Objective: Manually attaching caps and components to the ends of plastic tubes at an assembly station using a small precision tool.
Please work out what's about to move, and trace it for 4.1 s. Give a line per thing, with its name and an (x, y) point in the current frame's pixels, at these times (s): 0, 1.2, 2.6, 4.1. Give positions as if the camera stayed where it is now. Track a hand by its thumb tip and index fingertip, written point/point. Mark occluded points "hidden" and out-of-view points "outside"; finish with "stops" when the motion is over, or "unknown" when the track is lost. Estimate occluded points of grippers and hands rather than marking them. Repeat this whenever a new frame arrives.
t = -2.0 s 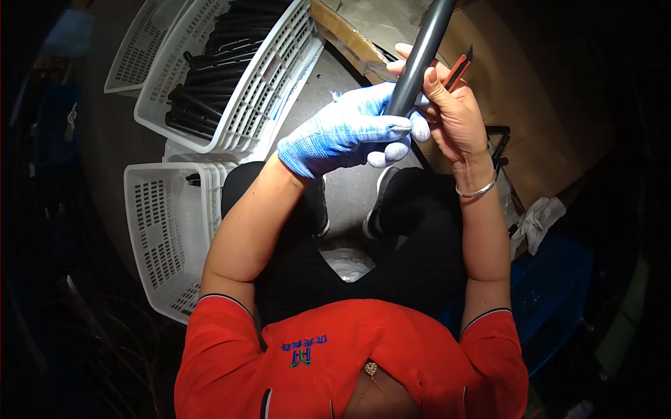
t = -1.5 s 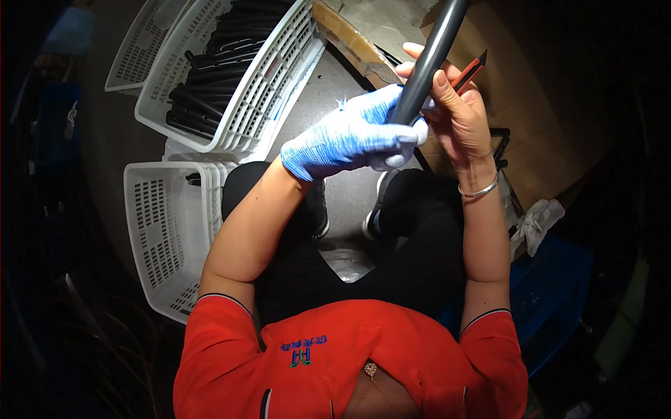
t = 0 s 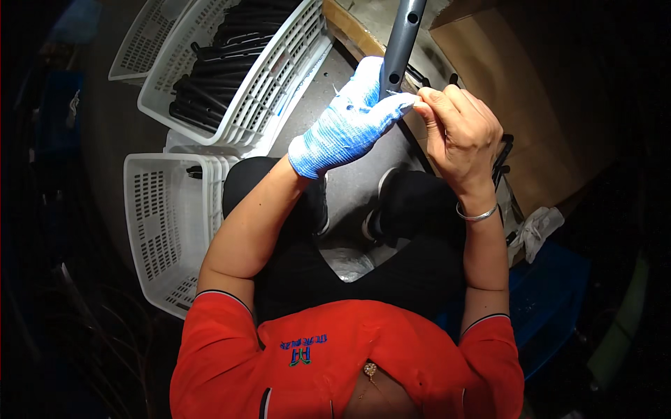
black plastic tube with bent end: (402, 44) (441, 66) (362, 157) (374, 149)
red utility knife: (417, 98) hidden (413, 88) (421, 81)
left hand: (413, 106)/(397, 95) (411, 108)/(412, 130) (406, 89)/(404, 70) (400, 94)/(394, 84)
right hand: (417, 101)/(425, 94) (453, 59)/(451, 48) (419, 94)/(421, 78) (427, 90)/(427, 79)

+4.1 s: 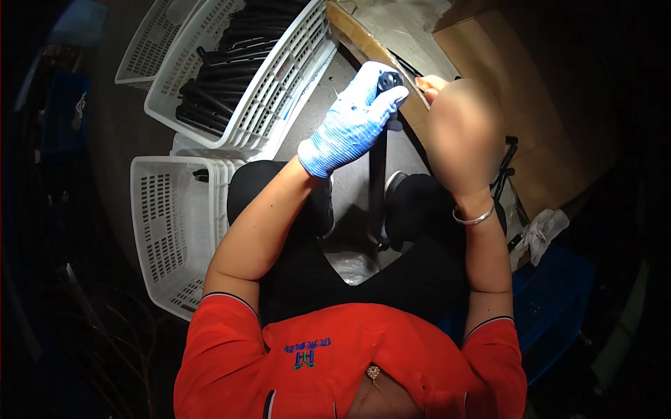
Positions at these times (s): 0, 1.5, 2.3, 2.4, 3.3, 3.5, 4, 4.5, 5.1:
black plastic tube with bent end: (379, 152) (403, 106) (388, 82) (387, 82) (379, 84) (377, 82) (224, 88) (203, 187) hidden
red utility knife: (424, 85) (418, 96) (438, 94) (443, 88) (425, 118) (421, 113) (467, 99) (459, 104) (456, 107)
left hand: (403, 97)/(398, 88) (405, 99)/(406, 82) (400, 100)/(395, 64) (398, 98)/(397, 60) (353, 50)/(343, 15) (349, 49)/(339, 13) (204, 40)/(210, 40) (212, 187)/(217, 182) (193, 193)/(197, 191)
right hand: (430, 93)/(429, 82) (418, 104)/(422, 92) (441, 83)/(430, 91) (445, 79)/(430, 94) (393, 123)/(402, 90) (391, 119)/(401, 87) (435, 81)/(426, 69) (490, 81)/(483, 78) (453, 113)/(455, 104)

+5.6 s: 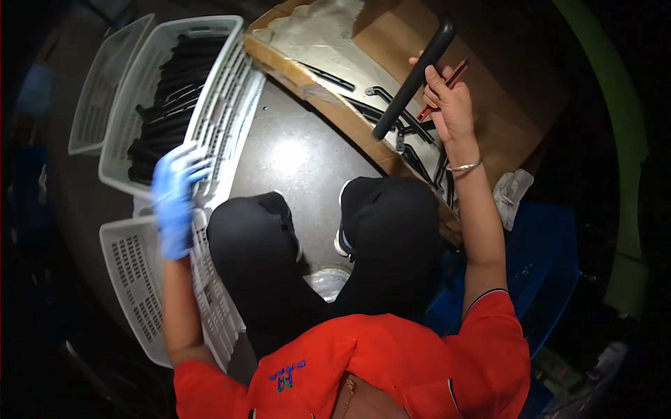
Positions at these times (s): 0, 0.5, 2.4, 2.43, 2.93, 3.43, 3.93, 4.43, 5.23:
black plastic tube with bent end: (416, 78) (337, 83) (278, 77) (276, 78) (310, 83) (327, 79) (303, 88) (296, 85) (365, 102)
red utility knife: (445, 89) (373, 102) (313, 111) (319, 105) (360, 100) (363, 98) (328, 107) (321, 127) hidden
left hand: (186, 164)/(193, 150) (352, 155)/(349, 141) (300, 124)/(291, 110) (300, 123)/(292, 110) (327, 137)/(330, 137) (331, 139)/(338, 126) (324, 141)/(321, 123) (315, 137)/(309, 119) (355, 172)/(352, 166)
right hand: (426, 68)/(417, 61) (335, 108)/(329, 81) (324, 117)/(315, 101) (323, 115)/(316, 98) (324, 104)/(319, 90) (322, 112)/(312, 84) (330, 108)/(334, 100) (322, 132)/(329, 121) (383, 62)/(376, 53)

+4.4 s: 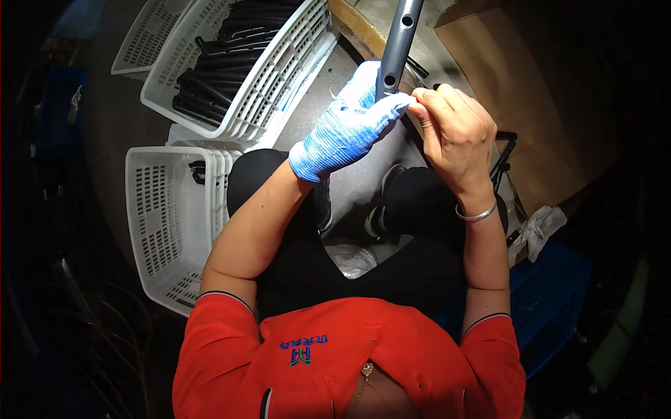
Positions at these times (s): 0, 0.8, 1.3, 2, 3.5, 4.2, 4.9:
black plastic tube with bent end: (397, 50) (458, 90) (374, 132) (363, 164) (355, 173) (359, 172) (417, 122)
red utility knife: (413, 100) hidden hidden (413, 89) (414, 97) (414, 94) (422, 80)
left hand: (405, 107)/(399, 88) (431, 154)/(426, 148) (374, 68)/(369, 30) (409, 92)/(403, 74) (404, 94)/(393, 93) (406, 91)/(392, 93) (407, 97)/(410, 90)
right hand: (412, 104)/(422, 96) (485, 59)/(477, 48) (374, 111)/(386, 97) (417, 93)/(418, 81) (413, 104)/(419, 89) (415, 102)/(421, 88) (427, 82)/(427, 85)

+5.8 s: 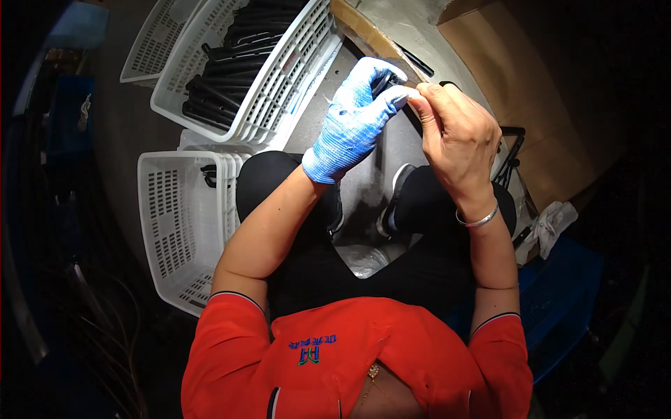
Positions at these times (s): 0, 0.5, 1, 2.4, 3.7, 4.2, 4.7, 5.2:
black plastic tube with bent end: (386, 89) (381, 86) (366, 70) (211, 61) hidden hidden hidden hidden
black plastic tube with bent end: hidden hidden hidden hidden (479, 173) (479, 172) (528, 201) (503, 87)
red utility knife: (417, 92) (418, 93) (434, 95) hidden hidden hidden hidden (527, 97)
left hand: (407, 95)/(401, 82) (412, 96)/(399, 70) (398, 104)/(382, 51) (181, 48)/(181, 44) (203, 95)/(181, 100) (188, 107)/(180, 99) (386, 122)/(398, 106) (466, 159)/(468, 140)
right hand: (412, 98)/(424, 91) (417, 94)/(425, 92) (409, 96)/(413, 85) (499, 58)/(491, 54) (577, 334)/(582, 332) (473, 178)/(479, 174) (524, 209)/(532, 211) (518, 68)/(497, 62)

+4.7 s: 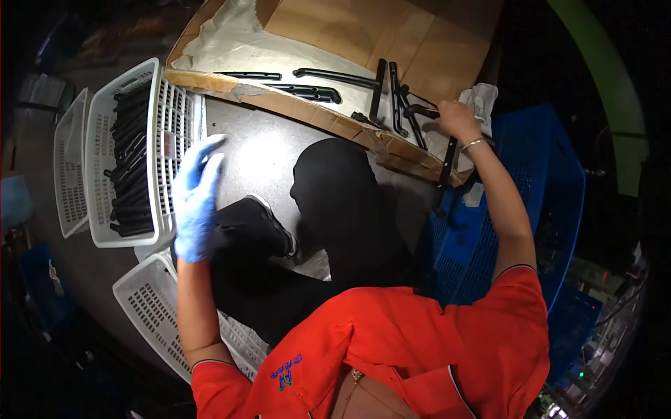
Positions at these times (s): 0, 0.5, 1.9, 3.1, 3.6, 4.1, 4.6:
black plastic tube with bent end: (430, 112) (289, 51) (171, 103) (169, 103) (194, 94) (198, 92) (199, 94)
red utility knife: hidden (318, 36) (201, 114) (202, 117) (224, 95) (230, 82) (241, 71)
left hand: (219, 160)/(221, 140) (284, 140)/(293, 117) (199, 120)/(201, 117) (187, 121)/(202, 127) (204, 124)/(218, 123) (230, 140)/(237, 127) (230, 138)/(230, 114)
right hand: (432, 120)/(442, 117) (288, 23)/(275, 35) (228, 112)/(202, 110) (230, 116)/(201, 112) (205, 116)/(203, 112) (212, 89)/(197, 97) (220, 82)/(214, 91)

